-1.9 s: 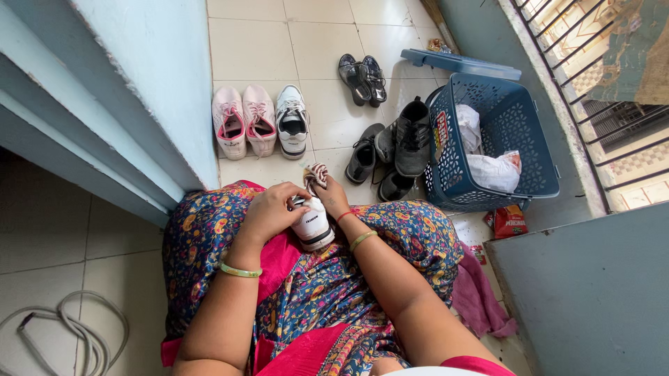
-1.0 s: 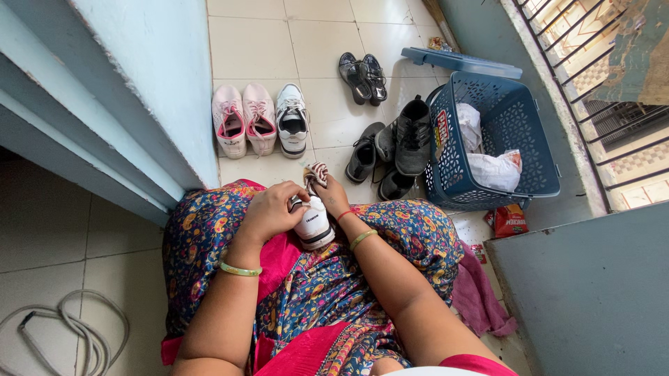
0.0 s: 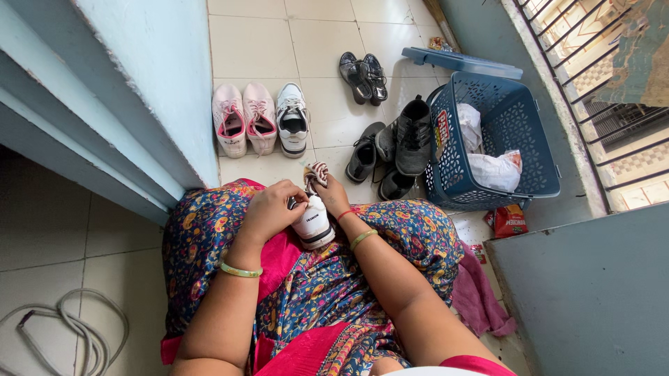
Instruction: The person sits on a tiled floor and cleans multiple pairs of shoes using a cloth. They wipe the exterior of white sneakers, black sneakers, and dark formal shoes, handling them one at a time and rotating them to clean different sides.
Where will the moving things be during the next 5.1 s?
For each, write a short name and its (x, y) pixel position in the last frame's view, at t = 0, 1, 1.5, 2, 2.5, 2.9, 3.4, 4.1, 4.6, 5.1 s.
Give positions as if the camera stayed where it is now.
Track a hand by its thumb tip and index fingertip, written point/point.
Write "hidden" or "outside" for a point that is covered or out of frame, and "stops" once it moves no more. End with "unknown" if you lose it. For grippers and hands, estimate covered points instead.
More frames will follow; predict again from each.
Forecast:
white sneaker with black trim: (313, 222) (313, 223) (309, 208) (292, 190) (294, 194) (301, 197) (294, 197) (302, 204) (294, 208) (305, 206)
brown and white striped cloth: (316, 175) (316, 176) (326, 166) (320, 178) (313, 175) (317, 174) (314, 176) (314, 173) (299, 197) (315, 173)
left hand: (306, 205)/(303, 201) (319, 207)/(308, 197) (307, 184)/(300, 186) (284, 164)/(281, 172) (290, 165)/(282, 170) (294, 171)/(287, 176) (283, 171)/(281, 175) (300, 175)/(295, 181) (300, 178)/(293, 184) (302, 178)/(298, 186)
right hand: (315, 182)/(320, 177) (314, 182)/(319, 177) (324, 169)/(327, 164) (314, 184)/(318, 168) (305, 185)/(309, 175) (311, 184)/(312, 177) (314, 183)/(321, 177) (311, 180)/(315, 173) (302, 210)/(302, 194) (313, 181)/(320, 173)

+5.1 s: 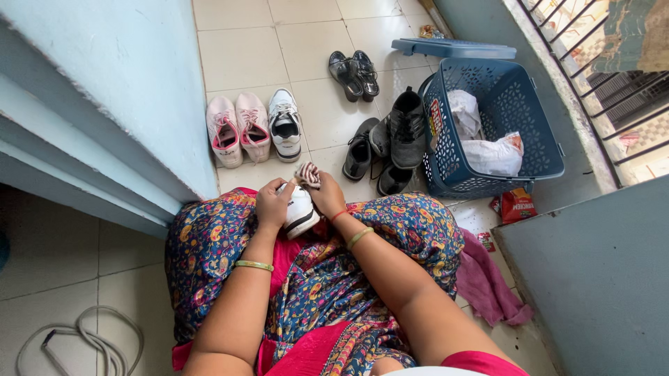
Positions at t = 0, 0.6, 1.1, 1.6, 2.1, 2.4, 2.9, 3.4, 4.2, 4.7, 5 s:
brown and white striped cloth: (308, 175) (291, 206) (310, 173) (291, 198) (310, 172) (291, 209) (315, 172) (290, 202) (296, 187) (311, 174) (307, 175)
right hand: (306, 183)/(314, 176) (291, 216)/(293, 199) (305, 183)/(308, 175) (292, 207)/(292, 189) (307, 181)/(308, 172) (291, 217)/(289, 202) (312, 181)/(315, 175) (292, 211)/(292, 197) (295, 203)/(293, 185) (307, 183)/(308, 174) (302, 184)/(303, 174)

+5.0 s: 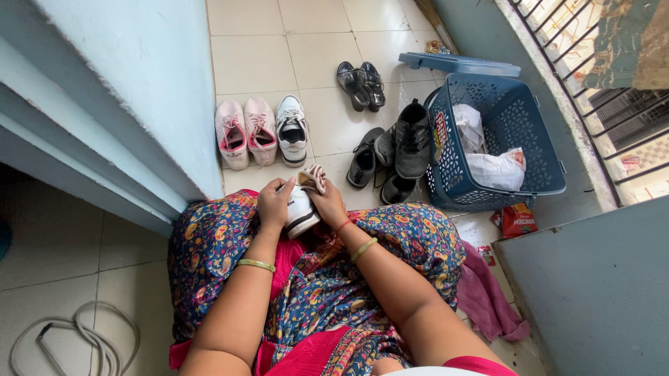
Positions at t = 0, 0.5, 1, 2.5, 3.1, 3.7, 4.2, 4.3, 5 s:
white sneaker with black trim: (300, 211) (299, 213) (298, 212) (296, 161) (322, 182) (302, 166) (305, 168) (288, 164) (331, 170)
brown and white striped cloth: (313, 180) (313, 180) (309, 184) (319, 178) (351, 158) (308, 184) (310, 184) (295, 192) (361, 173)
left hand: (293, 179)/(292, 190) (294, 180)/(291, 191) (289, 180)/(289, 188) (303, 196)/(295, 197) (321, 212)/(312, 211) (308, 198)/(302, 196) (304, 200)/(300, 199) (289, 199)/(287, 197) (318, 212)/(318, 207)
right hand: (307, 188)/(308, 178) (308, 190)/(310, 178) (304, 196)/(304, 184) (315, 187)/(326, 166) (348, 161)/(350, 156) (317, 188)/(314, 172) (311, 188)/(311, 172) (297, 200)/(295, 184) (375, 148)/(372, 142)

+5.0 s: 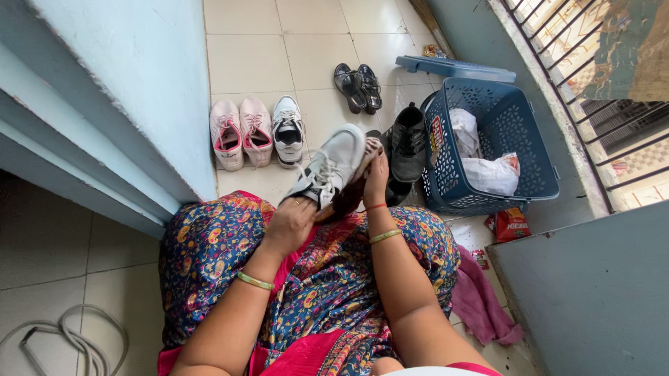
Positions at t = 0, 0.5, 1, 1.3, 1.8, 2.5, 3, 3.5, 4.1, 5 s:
white sneaker with black trim: (329, 172) (300, 164) (318, 185) (296, 181) (309, 183) (298, 192) (293, 195) (308, 185) (299, 194) (308, 183)
brown and white striped cloth: (359, 175) (326, 179) (368, 179) (354, 170) (282, 199) (325, 160) (309, 172) (278, 196) (332, 190) (343, 177)
left hand: (315, 215)/(315, 209) (265, 187)/(272, 205) (261, 182)/(289, 172) (251, 189)/(279, 173) (256, 194)/(271, 190) (255, 195)/(276, 192) (254, 188)/(272, 191) (255, 195)/(276, 183) (255, 195)/(275, 186) (257, 181)/(296, 172)
right hand: (373, 150)/(369, 145) (328, 169)/(329, 160) (396, 156)/(387, 144) (353, 169)/(377, 141) (284, 218)/(270, 206) (325, 177)/(321, 163) (319, 176)/(314, 164) (288, 206)/(281, 192) (346, 161)/(350, 150) (357, 143)/(356, 130)

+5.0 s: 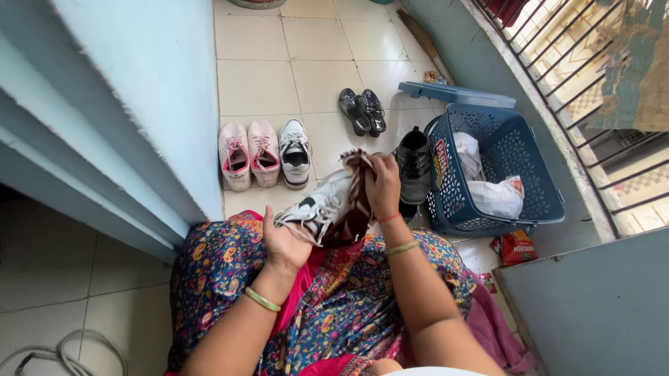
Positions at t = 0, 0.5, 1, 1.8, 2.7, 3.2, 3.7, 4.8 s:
white sneaker with black trim: (319, 207) (329, 199) (321, 191) (326, 179) (328, 182) stops
brown and white striped cloth: (353, 201) (346, 170) (334, 167) (309, 183) (312, 175) (357, 177) (323, 170) (355, 185)
left hand: (268, 205)/(307, 195) (300, 178)/(329, 182) (288, 179)/(327, 185) (275, 182)/(313, 181) (278, 182)/(313, 182) (281, 175)/(325, 177) (284, 180)/(323, 180) (287, 175)/(330, 178)
right hand: (367, 168)/(367, 155) (347, 177)/(350, 164) (336, 172)/(338, 162) (315, 194)/(311, 182) (316, 192)/(312, 179) (364, 157)/(364, 144) (328, 178)/(326, 167) (365, 153)/(365, 145)

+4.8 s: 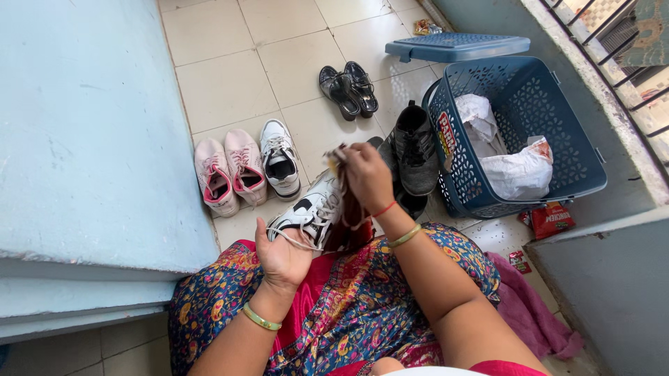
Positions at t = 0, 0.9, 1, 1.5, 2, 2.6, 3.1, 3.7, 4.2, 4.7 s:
white sneaker with black trim: (309, 211) (299, 207) (294, 204) (296, 194) (296, 201) (276, 184) (257, 163) (256, 172) stops
brown and white striped cloth: (343, 202) (334, 202) (334, 201) (325, 206) (325, 204) (341, 205) (340, 211) (329, 210) (328, 214) (334, 215)
black sneaker with grey sole: (415, 149) (415, 149) (415, 149) (415, 149) (415, 149) (415, 149) (415, 149) (415, 149) (414, 142) (373, 162)
left hand: (256, 215)/(312, 200) (240, 211)/(293, 195) (233, 215)/(284, 194) (238, 213)/(284, 192) (241, 208)/(292, 192) (215, 199)/(256, 174) (217, 180)/(249, 158) (316, 186)/(321, 184) (325, 194)/(322, 184) (320, 195)/(316, 184)
right hand: (348, 161)/(345, 152) (337, 174)/(335, 157) (337, 174)/(336, 156) (315, 193)/(313, 180) (320, 195)/(316, 179) (346, 166)/(345, 154) (337, 181)/(335, 167) (392, 163)/(390, 142) (395, 152)/(408, 124) (388, 159)/(393, 148)

